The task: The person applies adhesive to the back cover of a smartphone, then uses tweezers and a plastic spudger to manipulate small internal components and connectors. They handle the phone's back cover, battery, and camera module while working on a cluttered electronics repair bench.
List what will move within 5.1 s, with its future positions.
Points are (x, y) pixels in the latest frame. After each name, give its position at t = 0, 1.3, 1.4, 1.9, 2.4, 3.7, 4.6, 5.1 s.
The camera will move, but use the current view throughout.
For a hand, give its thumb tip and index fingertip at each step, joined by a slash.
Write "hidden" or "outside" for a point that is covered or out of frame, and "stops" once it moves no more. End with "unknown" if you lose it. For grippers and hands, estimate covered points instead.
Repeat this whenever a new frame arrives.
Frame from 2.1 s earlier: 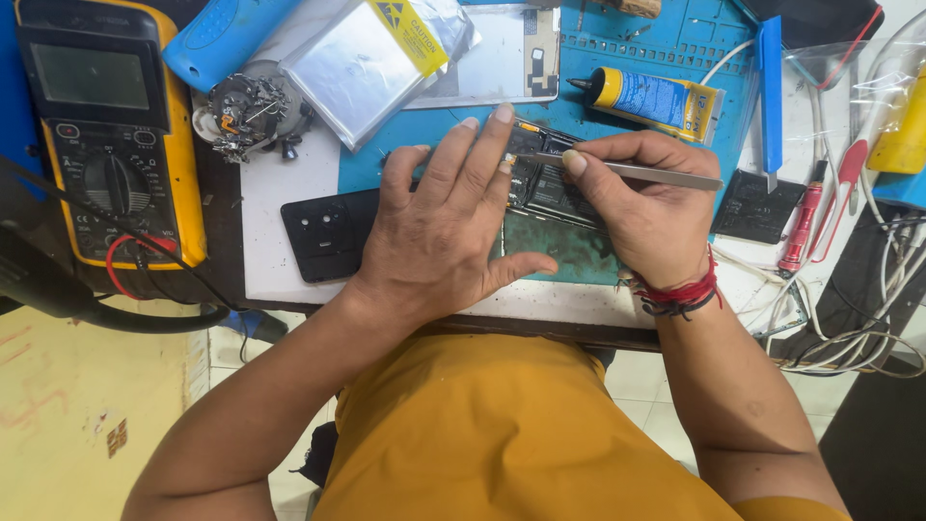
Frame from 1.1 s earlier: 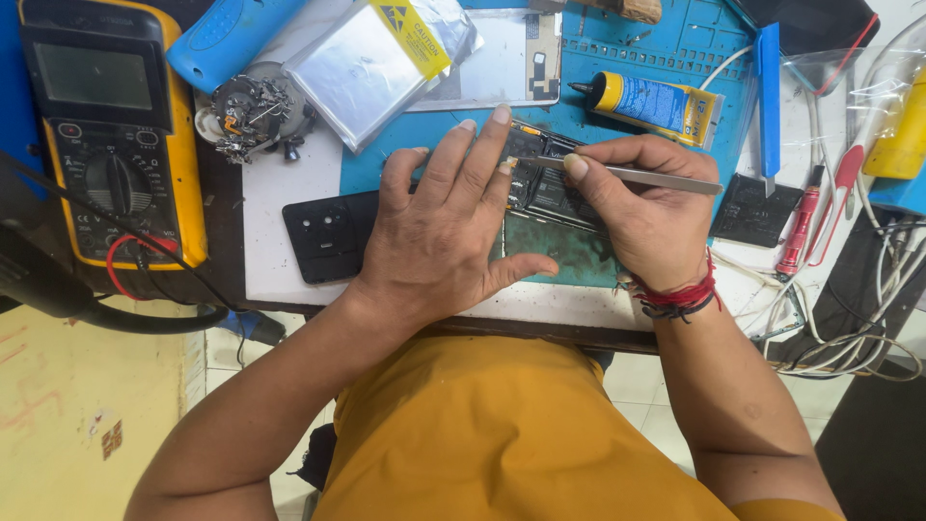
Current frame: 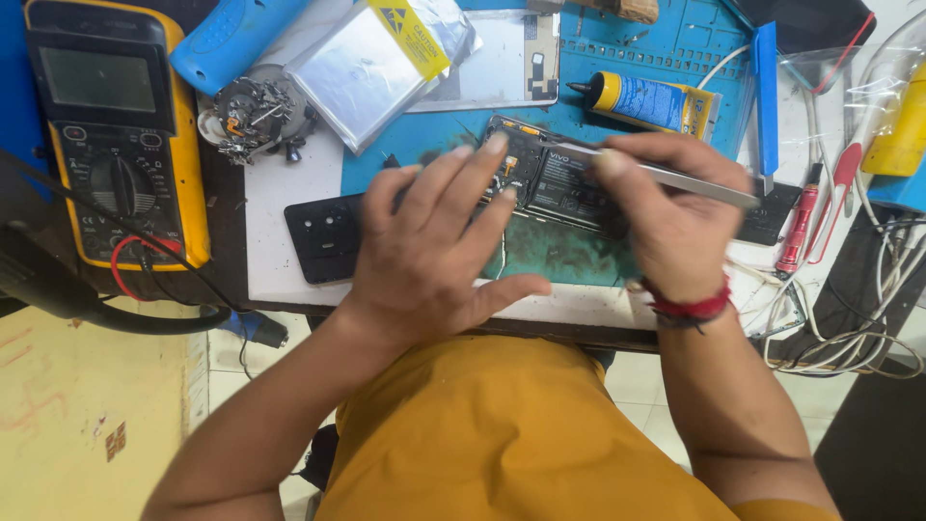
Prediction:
metal tweezers: (658, 174) (765, 96) stops
phone back cover: (354, 236) (465, 312) (487, 323) (595, 206) (544, 170) hidden (619, 178) (394, 287)
left hand: (543, 279)/(494, 195) (422, 369)/(416, 289) (438, 373)/(455, 304) (479, 268)/(407, 157) (485, 241)/(457, 165) (480, 224)/(472, 183) (386, 288)/(365, 159) (266, 264)/(417, 209)
right hand: (620, 155)/(618, 150) (605, 245)/(533, 243) (573, 260)/(510, 289) (609, 280)/(610, 196) (552, 231)/(562, 162) unknown

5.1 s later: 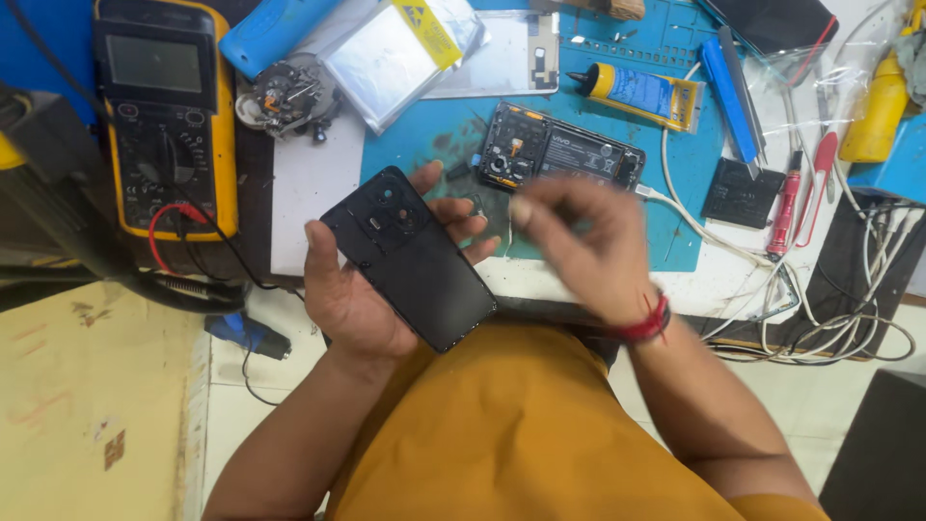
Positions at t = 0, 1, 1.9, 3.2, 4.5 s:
phone back cover: (409, 259) (447, 269) (434, 266) (428, 268) (472, 269)
left hand: (299, 221)/(432, 178) (339, 202)/(490, 181) (326, 202)/(475, 174) (312, 209)/(464, 174) (388, 212)/(490, 232)
right hand: (522, 214)/(523, 208) (527, 148)/(505, 129) (527, 143)/(517, 119) (525, 145)/(516, 117) (479, 223)/(506, 209)

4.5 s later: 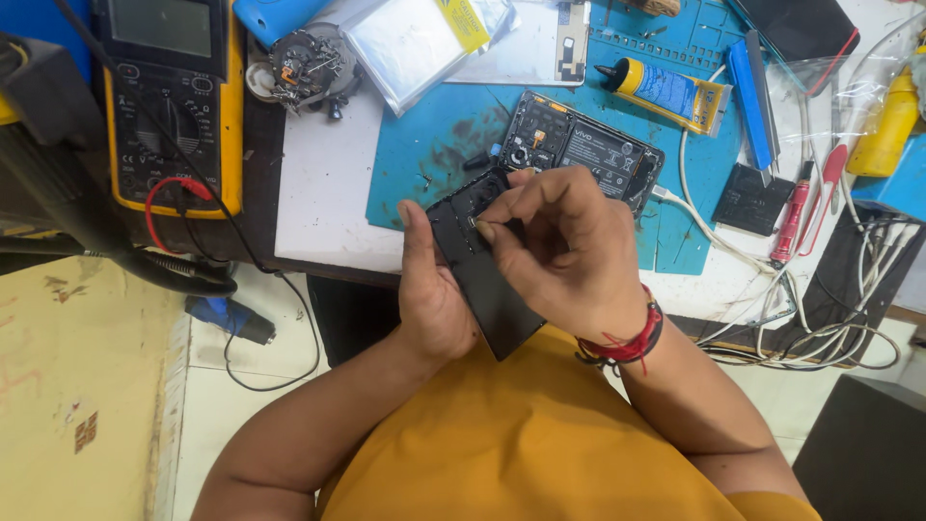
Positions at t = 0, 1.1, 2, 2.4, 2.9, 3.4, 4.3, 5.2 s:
metal tweezers: (764, 93) (764, 93) (764, 93) (748, 66) (728, 239) (660, 371) (612, 362) (672, 293)
phone back cover: (485, 269) (503, 279) (538, 301) (553, 313) stops
tiny silvery phone component: hidden (492, 228) (526, 250) (541, 260) (542, 261) (544, 271) (541, 272) (567, 285)
left hand: (400, 203)/(506, 232) (422, 194)/(536, 213) (459, 208)/(583, 220) (477, 211)/(605, 230) (476, 209)/(614, 230) (479, 229)/(611, 232) (482, 233)/(606, 235) (486, 238)/(605, 237)
right hand: (497, 223)/(529, 210) (535, 220)/(543, 207) (768, 161)/(779, 146) (745, 97)/(760, 85) (681, 234)/(703, 216) (614, 363)/(655, 341) (566, 344)/(594, 337) (665, 298)/(654, 284)

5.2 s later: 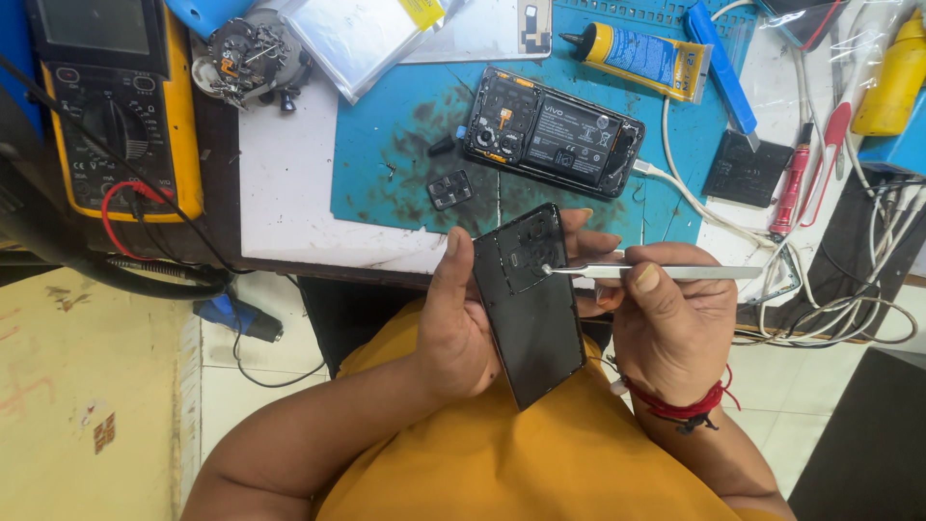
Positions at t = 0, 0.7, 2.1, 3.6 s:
metal tweezers: (651, 272) (649, 314) (582, 373) (593, 202)
phone back cover: (530, 305) (531, 306) (515, 295) (518, 286)
tiny silvery phone component: (547, 269) (528, 266) (506, 263) hidden
left hand: (449, 226)/(579, 216) (448, 229)/(575, 211) (433, 242)/(564, 203) (456, 304)/(557, 206)
right hand: (648, 277)/(638, 263) (621, 313)/(631, 291) (544, 345)/(569, 331) (529, 277)/(618, 191)

